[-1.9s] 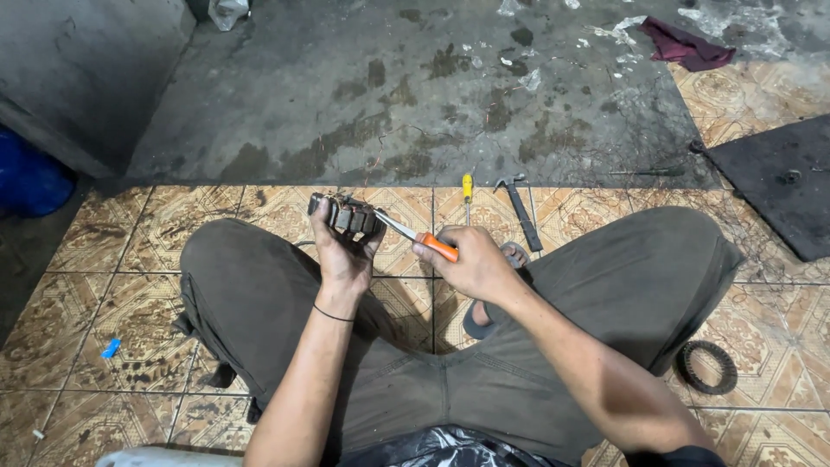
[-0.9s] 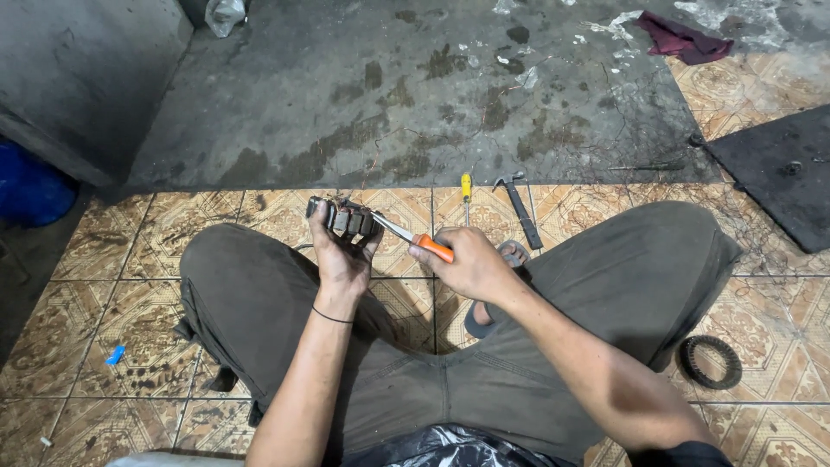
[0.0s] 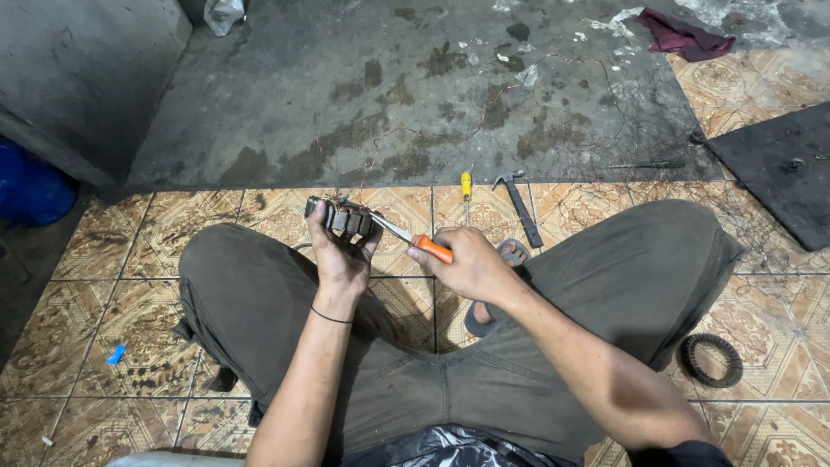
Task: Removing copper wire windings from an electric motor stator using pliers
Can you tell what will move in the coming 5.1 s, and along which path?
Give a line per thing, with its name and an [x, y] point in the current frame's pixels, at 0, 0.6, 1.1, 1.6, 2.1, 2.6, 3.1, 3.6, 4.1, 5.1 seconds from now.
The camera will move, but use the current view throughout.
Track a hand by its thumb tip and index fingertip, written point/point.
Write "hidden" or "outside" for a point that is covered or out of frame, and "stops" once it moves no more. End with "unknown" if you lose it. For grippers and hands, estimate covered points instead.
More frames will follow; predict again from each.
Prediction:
motor stator with copper windings: [342, 218] [343, 218] [343, 220] [356, 220] [361, 221] [336, 216] [336, 217] [335, 210] [327, 216] [337, 210]
orange-handled needle-nose pliers: [418, 240] [418, 242] [421, 236] [425, 241] [427, 245] [422, 261] [412, 271] [423, 263] [457, 216] [418, 245]
left hand: [316, 201]/[340, 207] [317, 201]/[339, 208] [313, 200]/[340, 206] [313, 204]/[354, 200] [326, 210]/[361, 205] [306, 203]/[330, 204] [319, 204]/[313, 207] [320, 189]/[310, 200] [297, 200]/[320, 204] [324, 208]/[320, 197]
right hand: [418, 264]/[450, 272] [418, 263]/[450, 272] [427, 255]/[447, 263] [423, 261]/[446, 262] [421, 274]/[446, 246] [419, 280]/[418, 252] [414, 293]/[413, 259] [424, 284]/[420, 255] [448, 236]/[453, 207] [413, 260]/[408, 231]

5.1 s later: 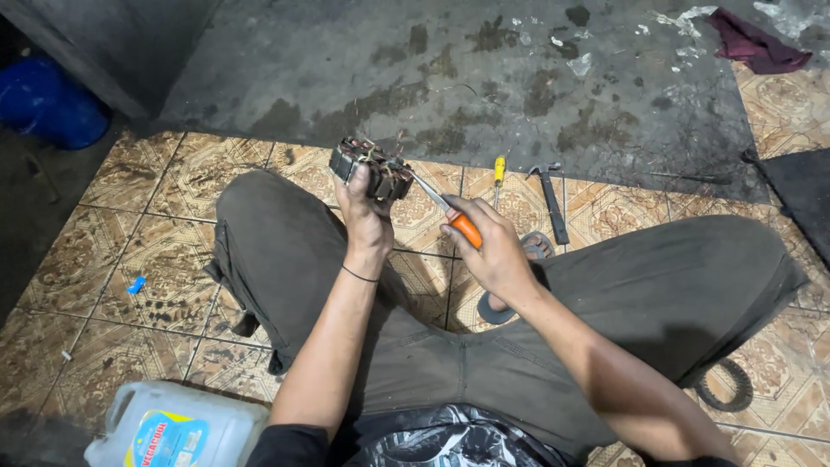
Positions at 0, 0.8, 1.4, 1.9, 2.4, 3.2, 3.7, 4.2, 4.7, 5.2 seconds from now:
motor stator with copper windings: [372, 169] [377, 168] [350, 165] [340, 166] [392, 179] [379, 169] [384, 168] [355, 164] [347, 170] [345, 173]
orange-handled needle-nose pliers: [453, 215] [456, 222] [430, 262] [476, 237] [456, 237] [460, 225] [480, 209] [444, 253] [470, 241] [450, 235]
left hand: [361, 165]/[356, 154] [394, 165]/[346, 138] [318, 144]/[330, 152] [300, 153]/[325, 158] [355, 163]/[390, 160] [357, 163]/[372, 164] [397, 158]/[361, 142] [332, 149]/[344, 147] [334, 156]/[325, 154] [359, 157]/[294, 164]
right hand: [445, 230]/[445, 200] [447, 236]/[449, 207] [428, 276]/[421, 248] [485, 257]/[478, 241] [469, 259]/[451, 233] [459, 247]/[454, 219] [473, 224]/[472, 197] [448, 269]/[438, 243] [471, 270]/[465, 240] [448, 244]/[439, 240]

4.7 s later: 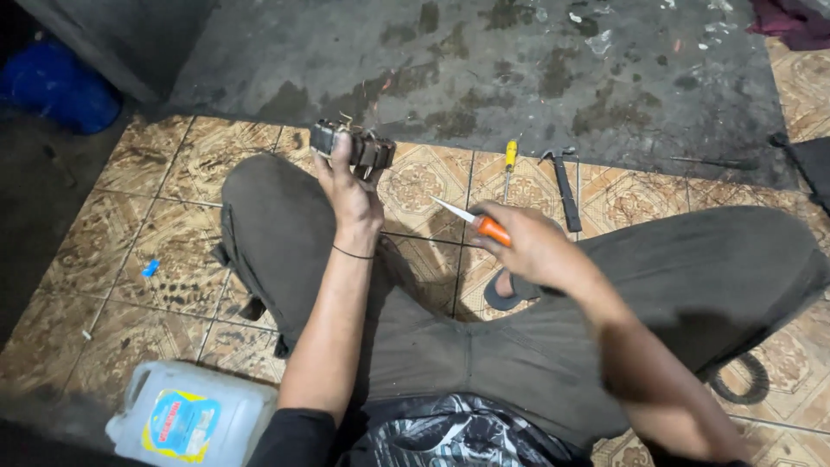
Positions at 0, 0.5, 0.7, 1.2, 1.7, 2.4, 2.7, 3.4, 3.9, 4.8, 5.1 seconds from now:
motor stator with copper windings: [353, 147] [350, 150] [362, 151] [365, 152] [363, 154] [370, 153] [371, 152] [460, 148] [547, 95] [486, 153] [482, 154]
orange-handled needle-nose pliers: [480, 223] [459, 216] [442, 216] [442, 209] [443, 210] [444, 212] [438, 218] [505, 145] [620, 88] [569, 161] [572, 179]
left hand: [339, 132]/[330, 129] [365, 133]/[298, 140] [379, 139]/[315, 136] [373, 136]/[314, 147] [391, 138]/[313, 135] [403, 139]/[321, 136] [358, 140]/[338, 134] [408, 138]/[453, 150] [539, 102]/[469, 69] [477, 175]/[442, 140] [486, 186]/[442, 154]
right hand: [480, 253]/[475, 221] [457, 225]/[448, 221] [440, 226]/[437, 209] [436, 221]/[438, 202] [431, 225]/[430, 209] [444, 218]/[439, 205] [434, 233]/[434, 220] [508, 170]/[510, 158] [619, 109]/[622, 94] [569, 192]/[564, 161] [571, 210]/[566, 178]

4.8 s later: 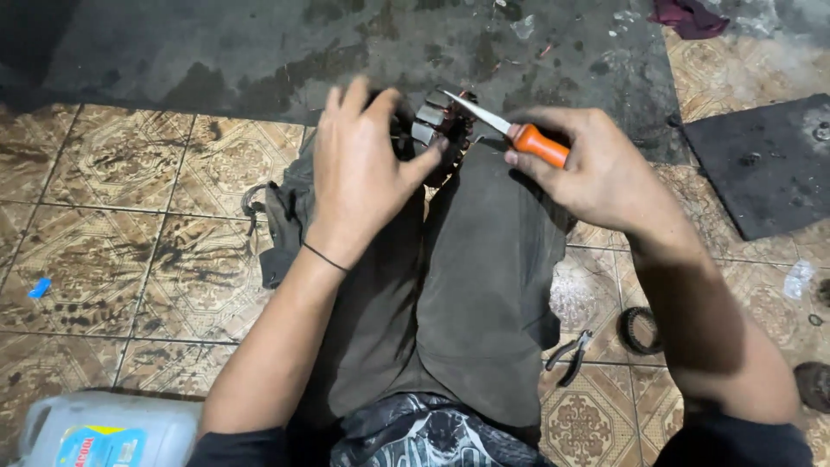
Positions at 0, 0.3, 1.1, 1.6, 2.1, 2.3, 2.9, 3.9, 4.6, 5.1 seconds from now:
motor stator with copper windings: [441, 126] [438, 127] [430, 134] [430, 139] [448, 145] [439, 133] [447, 138] [449, 130] [450, 136] [449, 137]
orange-handled needle-nose pliers: [521, 135] [526, 152] [513, 189] [498, 143] [478, 133] [499, 210] [537, 220] [518, 208] [492, 199] [487, 192]
left hand: [431, 149]/[395, 111] [441, 160]/[396, 125] [458, 167]/[408, 135] [456, 169]/[412, 135] [468, 182]/[425, 130] [460, 178]/[415, 124] [470, 185]/[430, 136] [460, 190]/[442, 133] [459, 192]/[445, 138] [452, 191]/[443, 128]
right hand: [522, 165]/[515, 136] [526, 182]/[519, 152] [491, 202]/[502, 179] [479, 156]/[493, 132] [457, 150]/[472, 120] [474, 223]/[487, 191] [525, 234]/[535, 205] [531, 212]/[535, 201] [510, 202]/[495, 198] [495, 202]/[472, 196]

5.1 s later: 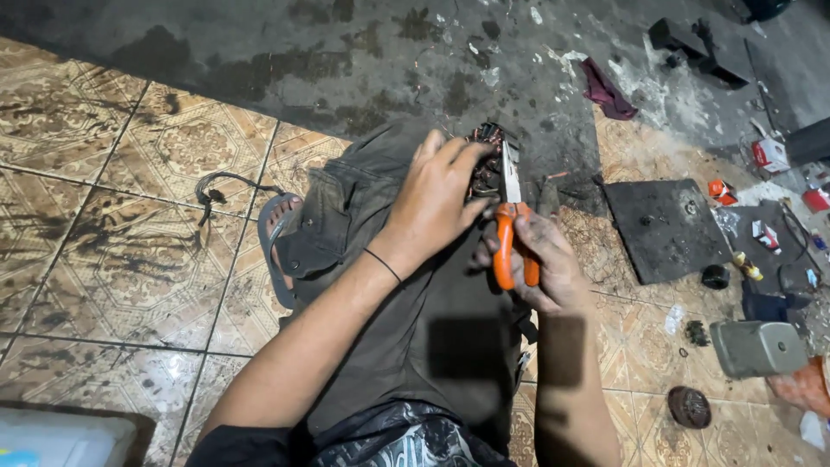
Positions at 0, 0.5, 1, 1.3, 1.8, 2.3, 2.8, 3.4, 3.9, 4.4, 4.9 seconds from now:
motor stator with copper windings: [490, 158] [489, 175] [482, 170] [488, 174] [487, 170] [484, 170] [487, 173] [484, 174] [485, 174] [485, 176] [483, 167]
orange-handled needle-nose pliers: [514, 211] [506, 228] [530, 249] [543, 171] [522, 224] [512, 218] [517, 226] [508, 210] [516, 209] [512, 216] [503, 234]
left hand: [480, 206]/[489, 149] [476, 210]/[505, 129] [466, 212]/[493, 121] [467, 212]/[496, 128] [466, 209]/[491, 124] [471, 222]/[496, 119] [473, 220]/[496, 119] [478, 223]/[496, 119] [471, 219]/[495, 116] stops
right hand: [523, 221]/[495, 213] [501, 239]/[489, 230] [522, 260]/[522, 254] [533, 180]/[523, 169] [525, 244]/[512, 224] [519, 228]/[502, 217] [518, 240]/[509, 231] [510, 212]/[499, 211] [521, 218]/[500, 208] [510, 235]/[494, 211] [476, 268]/[475, 245]

